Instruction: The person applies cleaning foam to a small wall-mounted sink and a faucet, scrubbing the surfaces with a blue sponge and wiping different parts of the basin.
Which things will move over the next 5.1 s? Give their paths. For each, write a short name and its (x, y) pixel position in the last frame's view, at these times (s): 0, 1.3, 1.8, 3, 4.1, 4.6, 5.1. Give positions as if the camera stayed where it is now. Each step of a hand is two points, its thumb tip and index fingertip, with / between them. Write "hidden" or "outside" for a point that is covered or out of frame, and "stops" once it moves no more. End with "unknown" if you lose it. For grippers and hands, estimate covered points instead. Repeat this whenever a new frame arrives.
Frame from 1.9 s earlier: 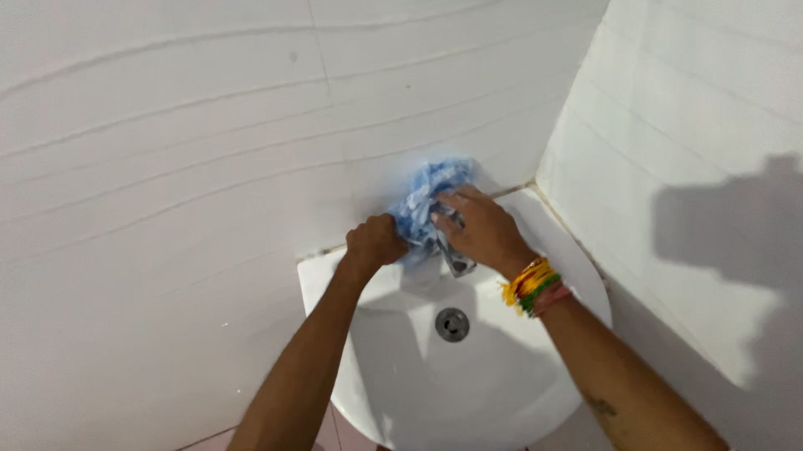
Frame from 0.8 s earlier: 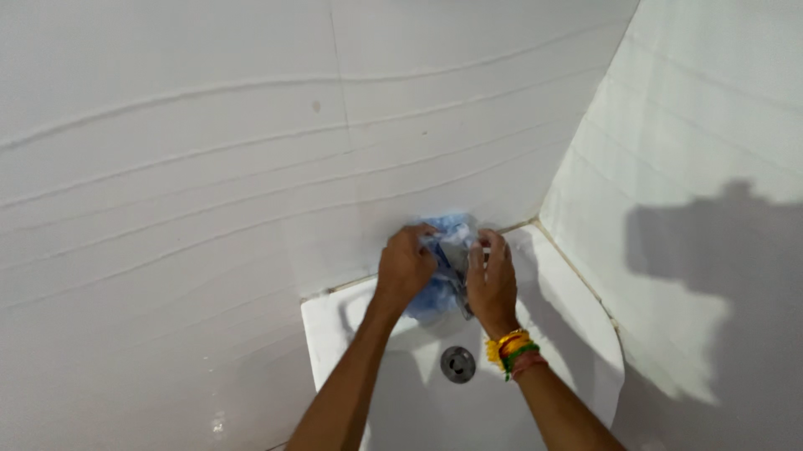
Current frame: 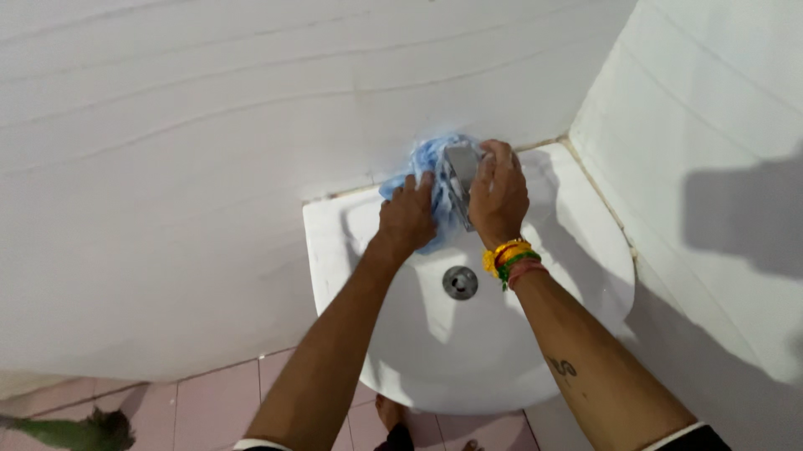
blue mesh sponge: (429, 185) (426, 187) (439, 164) (434, 208) (434, 157) (431, 168) (439, 165)
left hand: (427, 223)/(426, 172) (420, 231)/(422, 183) (434, 189)/(439, 131) (428, 221)/(439, 188) (418, 148)/(417, 106) (417, 151)/(412, 127) (420, 152)/(430, 123)
right hand: (489, 157)/(484, 144) (451, 156)/(471, 154) (478, 155)/(482, 160) (475, 170)/(478, 153) (469, 165)/(469, 149) (470, 153)/(473, 160) (478, 150)/(481, 158)

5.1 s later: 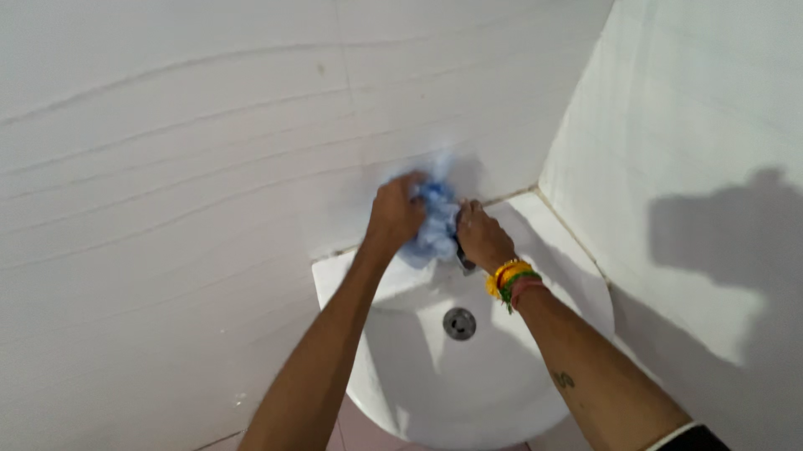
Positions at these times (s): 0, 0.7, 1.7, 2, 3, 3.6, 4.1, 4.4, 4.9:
blue mesh sponge: (432, 222) (423, 247) (427, 241) (420, 249) (411, 240) (413, 240) (413, 251) (426, 212) (431, 219)
left hand: (414, 211)/(420, 188) (425, 247)/(429, 224) (425, 229)/(429, 208) (429, 240)/(432, 227) (419, 249)/(427, 236) (406, 237)/(421, 220) (415, 270)/(425, 238) (423, 214)/(434, 185) (424, 213)/(429, 187)
right hand: (462, 207)/(466, 213) (463, 204)/(468, 207) (466, 226)/(469, 214) (470, 218)/(474, 210) (465, 202)/(471, 213) (463, 216)/(466, 210) (475, 213)/(478, 213) (466, 223)/(472, 212) (467, 214)/(473, 216)

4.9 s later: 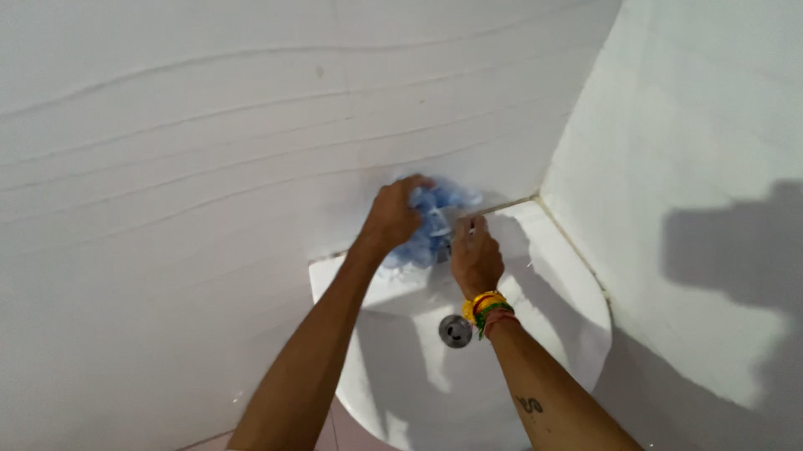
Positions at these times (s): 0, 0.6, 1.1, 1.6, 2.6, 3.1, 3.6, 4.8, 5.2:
blue mesh sponge: (428, 223) (424, 236) (425, 238) (421, 246) (410, 257) (435, 234) (429, 259) (419, 246) (419, 254)
left hand: (421, 217)/(427, 192) (421, 240)/(436, 211) (419, 248)/(435, 214) (423, 259)/(432, 221) (406, 271)/(407, 259) (416, 231)/(429, 207) (431, 273)/(424, 217) (415, 246)/(421, 224) (414, 259)/(418, 244)

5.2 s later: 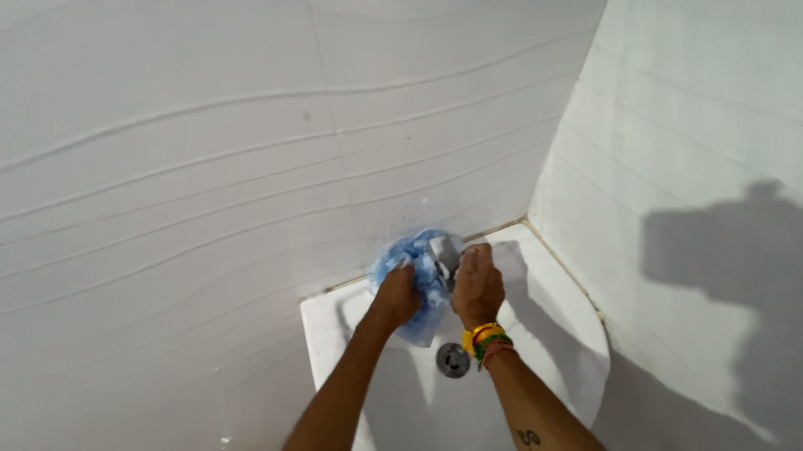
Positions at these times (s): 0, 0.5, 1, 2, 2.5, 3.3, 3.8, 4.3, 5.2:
blue mesh sponge: (417, 278) (415, 278) (419, 274) (420, 274) (415, 271) (405, 275) (412, 276) (413, 276) (420, 262)
left hand: (412, 284)/(415, 268) (409, 292)/(421, 268) (414, 280)/(416, 255) (424, 285)/(427, 252) (418, 279)/(421, 256) (414, 272)/(406, 254) (416, 280)/(407, 267) (415, 278)/(410, 264) (419, 269)/(415, 235)

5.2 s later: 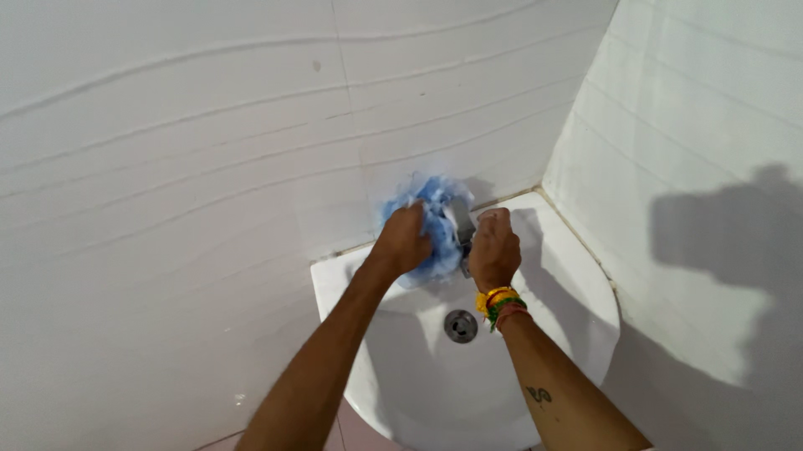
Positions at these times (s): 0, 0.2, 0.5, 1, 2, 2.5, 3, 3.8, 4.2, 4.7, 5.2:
blue mesh sponge: (428, 228) (444, 205) (455, 206) (459, 201) (445, 201) (453, 211) (446, 227) (425, 272) (432, 281) (462, 300) (519, 234)
left hand: (427, 235)/(424, 200) (446, 228)/(449, 198) (464, 217)/(468, 186) (464, 211)/(461, 191) (451, 221)/(445, 181) (459, 225)/(448, 190) (440, 235)/(439, 207) (423, 281)/(419, 258) (417, 278)/(412, 253) (463, 312)/(468, 264) (442, 239)/(465, 218)
right hand: (490, 216)/(483, 216) (490, 222)/(487, 210) (492, 226)/(493, 208) (488, 208)/(485, 208) (450, 264)/(473, 264) (455, 267)/(470, 266) (454, 273)/(466, 255) (476, 262)/(483, 228) (461, 248)/(476, 214) (474, 289)/(500, 274) (506, 246)/(549, 224)

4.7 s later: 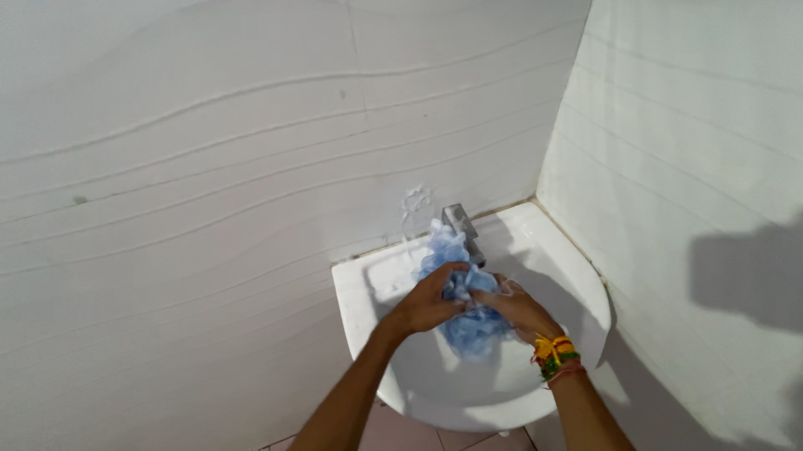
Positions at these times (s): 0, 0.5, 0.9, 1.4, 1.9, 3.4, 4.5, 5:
blue mesh sponge: (464, 298) (514, 237) (487, 233) (492, 238) (489, 230) (493, 236) (489, 241) (486, 244)
left hand: (465, 307)/(467, 263) (442, 243)/(462, 222) (441, 234)/(452, 226) (448, 249)/(459, 235) (440, 257)/(457, 234) (457, 243)/(447, 219) (455, 243)/(447, 223) (457, 249)/(454, 232)
right hand: (475, 288)/(499, 276) (503, 248)/(541, 227) (469, 251)/(485, 225) (473, 266)/(471, 245) (476, 261)/(477, 244) (477, 267)/(474, 267) (478, 258)/(474, 243) (483, 260)/(473, 249)

